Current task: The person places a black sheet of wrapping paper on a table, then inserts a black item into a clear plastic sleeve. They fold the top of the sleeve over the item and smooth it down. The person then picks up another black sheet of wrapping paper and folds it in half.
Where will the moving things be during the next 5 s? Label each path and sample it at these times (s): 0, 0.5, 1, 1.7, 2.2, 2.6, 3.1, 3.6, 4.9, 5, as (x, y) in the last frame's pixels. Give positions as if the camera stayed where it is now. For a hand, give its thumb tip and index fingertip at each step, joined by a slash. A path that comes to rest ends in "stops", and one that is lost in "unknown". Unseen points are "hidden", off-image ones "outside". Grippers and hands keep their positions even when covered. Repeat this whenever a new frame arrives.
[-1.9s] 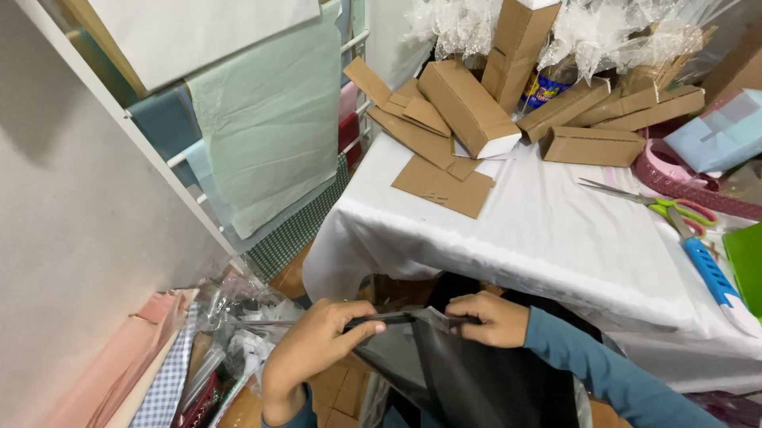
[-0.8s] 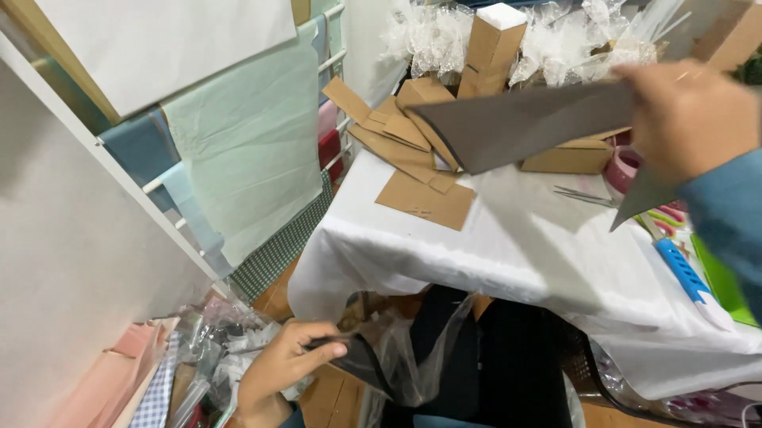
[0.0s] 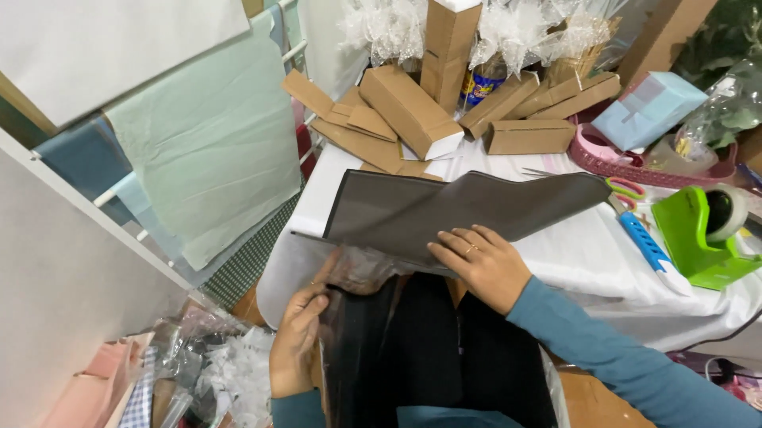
black wrapping paper sheet: (446, 214) (434, 219) (420, 221) (411, 225) (435, 224) (424, 225) (455, 224) (464, 229) (465, 218) (465, 218)
clear plastic sleeve of black sheets: (357, 333) (357, 348) (382, 343) (383, 353) (384, 346) (375, 350) (398, 335) (385, 336) (467, 364) (479, 362)
left hand: (326, 295)/(339, 289) (364, 303)/(369, 310) (385, 295)/(386, 301) (372, 300)/(373, 304) (375, 297)/(364, 316) (359, 297)/(353, 311) (403, 287)/(394, 302) (359, 293)/(365, 299) (500, 335)/(491, 336) (500, 326)/(491, 331)
right hand: (454, 253)/(433, 244) (423, 259)/(416, 256) (440, 242)/(427, 234) (550, 262)/(528, 237) (600, 223)/(567, 209) (605, 212)/(565, 191) (619, 285)/(598, 248) (542, 304)/(536, 249) (551, 335)/(540, 321) (554, 328)/(538, 322)

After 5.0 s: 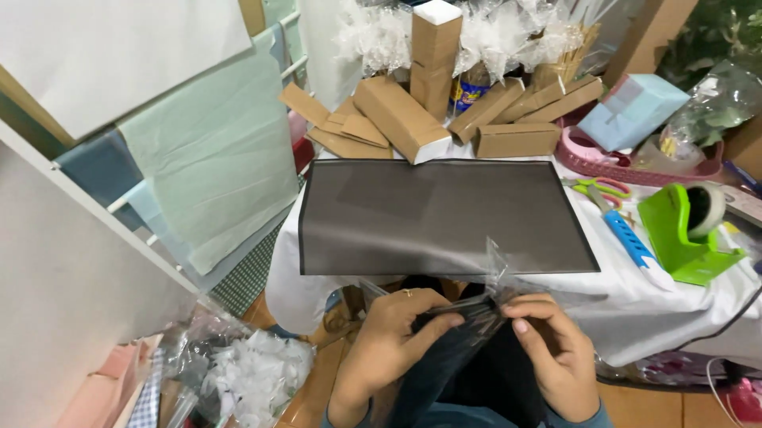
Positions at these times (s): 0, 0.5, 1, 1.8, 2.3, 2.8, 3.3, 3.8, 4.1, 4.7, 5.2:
clear plastic sleeve of black sheets: (446, 351) (416, 342) (410, 343) (413, 337) (423, 345) (415, 346) (372, 332) (359, 325) (357, 293) (399, 253) (398, 256)
left hand: (460, 315)/(456, 320) (397, 288)/(397, 297) (378, 279)/(379, 290) (393, 274)/(395, 284) (422, 279)/(421, 292) (419, 282)/(416, 294) (364, 296)/(350, 269) (298, 291)/(286, 267) (331, 301)/(339, 269) (352, 275)/(366, 273) (347, 268)/(342, 288)
right hand: (520, 319)/(506, 313) (483, 337)/(471, 332) (474, 347)/(456, 339) (476, 353)/(490, 356) (487, 363)/(490, 375) (465, 344)/(455, 325) (410, 281)/(421, 285) (367, 268)/(382, 276) (383, 244)/(397, 249) (437, 191)/(445, 182) (437, 241)/(447, 236)

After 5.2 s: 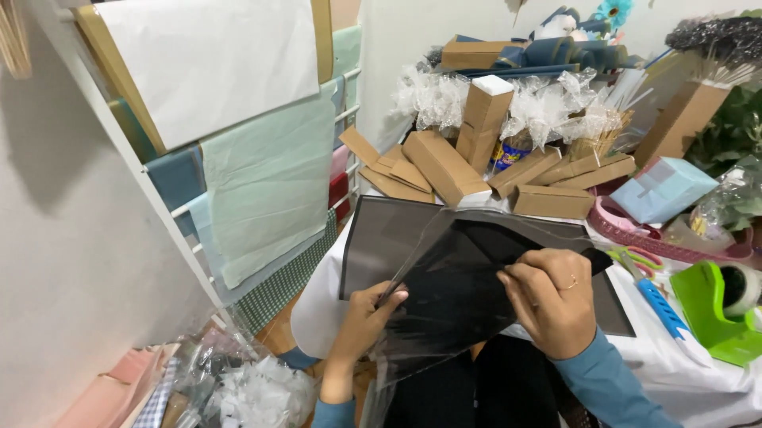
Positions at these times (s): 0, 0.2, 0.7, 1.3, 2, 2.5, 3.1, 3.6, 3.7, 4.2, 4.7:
clear plastic sleeve of black sheets: (458, 285) (455, 287) (449, 304) (535, 295) (529, 291) (466, 387) (495, 390) (467, 369) (466, 368) (465, 382) (460, 372)
left hand: (405, 291)/(396, 311) (390, 294)/(398, 291) (389, 309)/(395, 304) (436, 293)/(444, 288) (470, 221)/(476, 224) (464, 329)/(459, 335) (469, 304)/(452, 315) (462, 305)/(445, 317) (458, 307)/(458, 316) (434, 323)/(441, 319) (433, 316)/(441, 310)
right hand: (502, 274)/(512, 271) (527, 279)/(528, 268) (560, 296)/(557, 295) (749, 302)/(751, 295) (719, 314)/(710, 309) (565, 418)/(551, 402) outside outside/(550, 411) outside/(550, 411) (549, 384)/(535, 387) (526, 384)/(522, 355)

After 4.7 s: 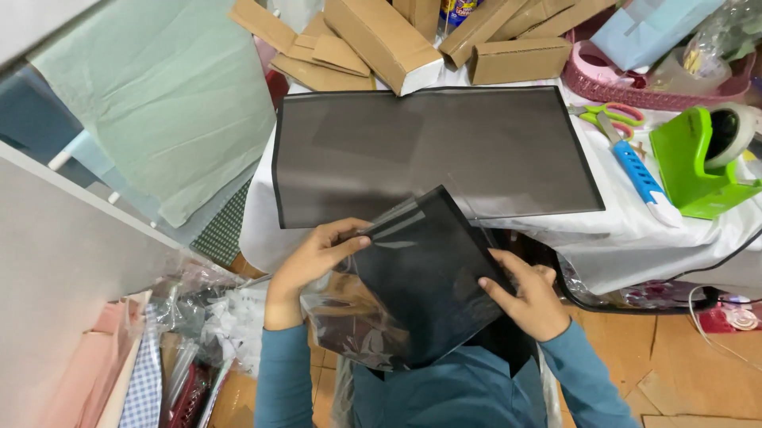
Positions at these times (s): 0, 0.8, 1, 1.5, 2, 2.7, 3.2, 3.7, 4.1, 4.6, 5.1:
clear plastic sleeve of black sheets: (411, 285) (407, 290) (406, 290) (399, 291) (399, 293) (395, 300) (394, 300) (402, 305) (403, 302) (403, 304) (410, 303)
left hand: (371, 236)/(382, 225) (360, 234)/(373, 232) (359, 231)/(374, 228) (352, 225)/(366, 219) (358, 228)/(370, 223) (360, 234)/(375, 230) (361, 234)/(376, 230) (378, 251)/(390, 233) (373, 244)/(386, 240) (378, 243)/(390, 237) (374, 238)/(385, 236)
right hand: (483, 281)/(479, 252) (489, 270)/(503, 269) (494, 272)/(499, 283) (464, 303)/(466, 302) (477, 274)/(486, 229) (455, 270)/(455, 253) (454, 271)/(451, 266) (461, 259)/(460, 262) (461, 274)/(458, 275) (455, 283)/(456, 286) (468, 244)/(464, 220)

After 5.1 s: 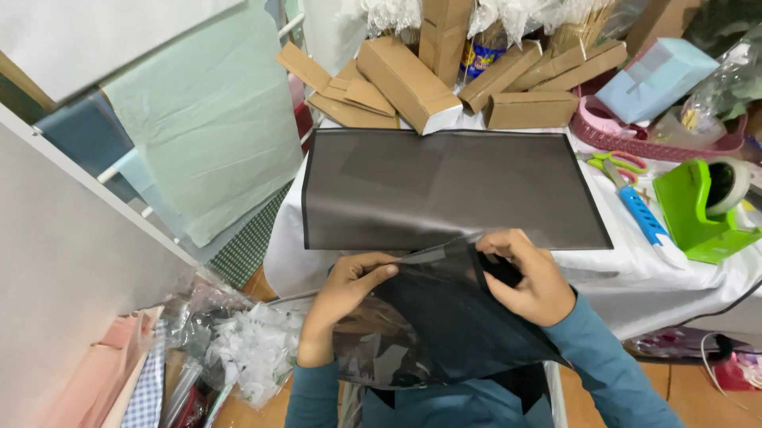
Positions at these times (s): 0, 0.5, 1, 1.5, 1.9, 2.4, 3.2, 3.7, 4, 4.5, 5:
clear plastic sleeve of black sheets: (429, 323) (412, 320) (425, 324) (384, 289) (356, 272) (352, 270) (354, 280) (357, 286) (355, 288) (364, 276) (370, 271)
left hand: (397, 261)/(407, 260) (378, 251)/(388, 245) (389, 259)/(399, 254) (348, 251)/(363, 231) (301, 233)/(316, 202) (300, 236)/(315, 206) (303, 249)/(322, 218) (308, 246)/(323, 220) (307, 249)/(326, 222) (322, 253)/(336, 225) (329, 250)/(342, 222)
right hand: (484, 271)/(482, 248) (463, 243)/(466, 220) (479, 235)/(457, 247) (426, 181)/(437, 190) (350, 136)/(357, 138) (355, 147)/(361, 147) (365, 190)/(369, 190) (369, 194)/(376, 195) (371, 196)/(376, 198) (389, 189)/(402, 195) (396, 187)/(406, 190)

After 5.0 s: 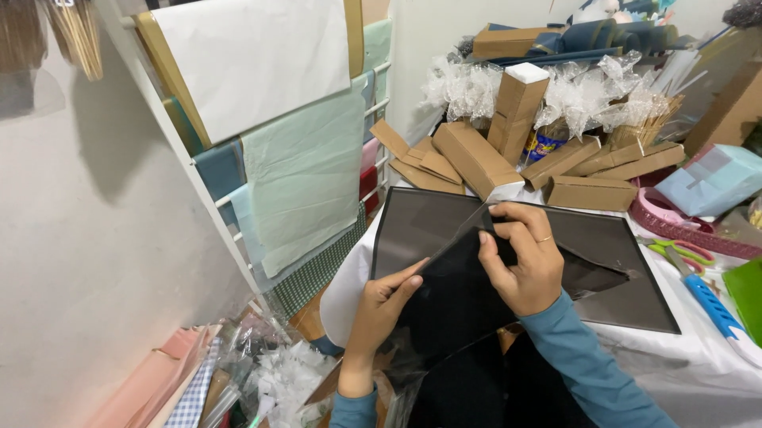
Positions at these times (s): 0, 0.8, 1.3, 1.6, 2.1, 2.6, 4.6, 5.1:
clear plastic sleeve of black sheets: (452, 300) (451, 303) (452, 302) (449, 303) (444, 312) (473, 310) (382, 388) (394, 385)
black wrapping paper sheet: hidden hidden (493, 255) (503, 249) (550, 234) (647, 260) (556, 190) (535, 146)
left hand: (420, 277)/(429, 259) (421, 279)/(430, 262) (430, 284)/(438, 269) (429, 286)/(438, 271) (429, 292)/(439, 275) (454, 295)/(463, 286) (337, 379)/(342, 395) (347, 384)/(355, 395)
right hand: (486, 232)/(493, 236) (481, 229)/(485, 233) (504, 217)/(507, 211) (519, 200)/(519, 195) (603, 160)/(607, 165) (725, 191)/(757, 128) (590, 96)/(597, 96) (553, 134)/(556, 134)

